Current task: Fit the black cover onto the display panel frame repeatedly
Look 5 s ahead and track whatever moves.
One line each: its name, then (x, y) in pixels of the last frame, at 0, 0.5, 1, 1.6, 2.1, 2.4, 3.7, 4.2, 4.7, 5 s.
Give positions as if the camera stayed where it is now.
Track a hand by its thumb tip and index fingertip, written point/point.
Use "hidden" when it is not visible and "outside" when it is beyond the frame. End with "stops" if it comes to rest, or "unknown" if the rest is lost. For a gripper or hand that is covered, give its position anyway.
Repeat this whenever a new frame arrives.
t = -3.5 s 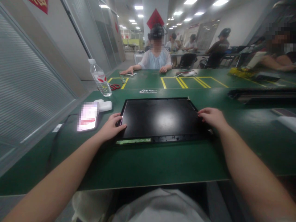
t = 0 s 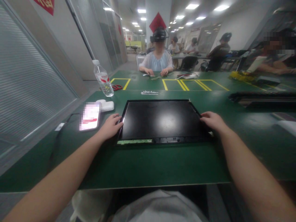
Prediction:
black glossy cover panel: (161, 118) (160, 116) (159, 116) (158, 116) (158, 116) (158, 115) hidden hidden (226, 106) (222, 106)
left hand: (123, 122)/(124, 120) (122, 118)/(122, 112) (122, 118)/(123, 111) (128, 120)/(126, 113) (123, 117)/(124, 114) (127, 117)/(125, 110) (125, 118)/(127, 116) (127, 124)/(130, 119) stops

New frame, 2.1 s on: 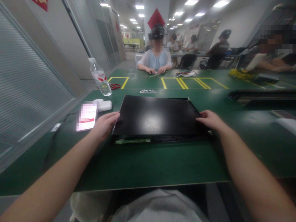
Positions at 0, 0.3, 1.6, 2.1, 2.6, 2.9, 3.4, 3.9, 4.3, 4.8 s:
black glossy cover panel: (157, 115) (157, 114) hidden hidden (226, 104) (222, 104) (223, 104) (208, 97) (176, 98) (165, 111)
left hand: (121, 116)/(122, 114) (125, 116)/(124, 110) (123, 117)/(125, 115) (126, 124)/(128, 118) (125, 124)/(128, 119) (125, 124)/(128, 120) (126, 124)/(128, 120) (122, 118)/(124, 111) (108, 106)/(119, 107) (118, 112)/(123, 111)

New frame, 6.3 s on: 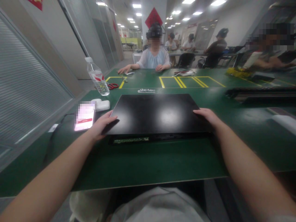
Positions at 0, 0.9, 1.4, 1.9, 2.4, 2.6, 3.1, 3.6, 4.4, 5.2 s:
right hand: (192, 112)/(192, 113) (189, 112)/(191, 113) (189, 113)/(190, 112) (189, 113)/(191, 105) (191, 112)/(191, 106) (194, 111)/(192, 107) (196, 111)/(193, 108) (198, 110)/(196, 106) (197, 109)/(196, 107) (197, 109)/(197, 108)

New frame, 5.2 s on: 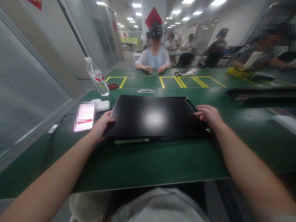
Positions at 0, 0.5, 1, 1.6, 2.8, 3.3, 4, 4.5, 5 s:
left hand: (116, 121)/(118, 113) (117, 122)/(121, 111) (123, 123)/(125, 111) stops

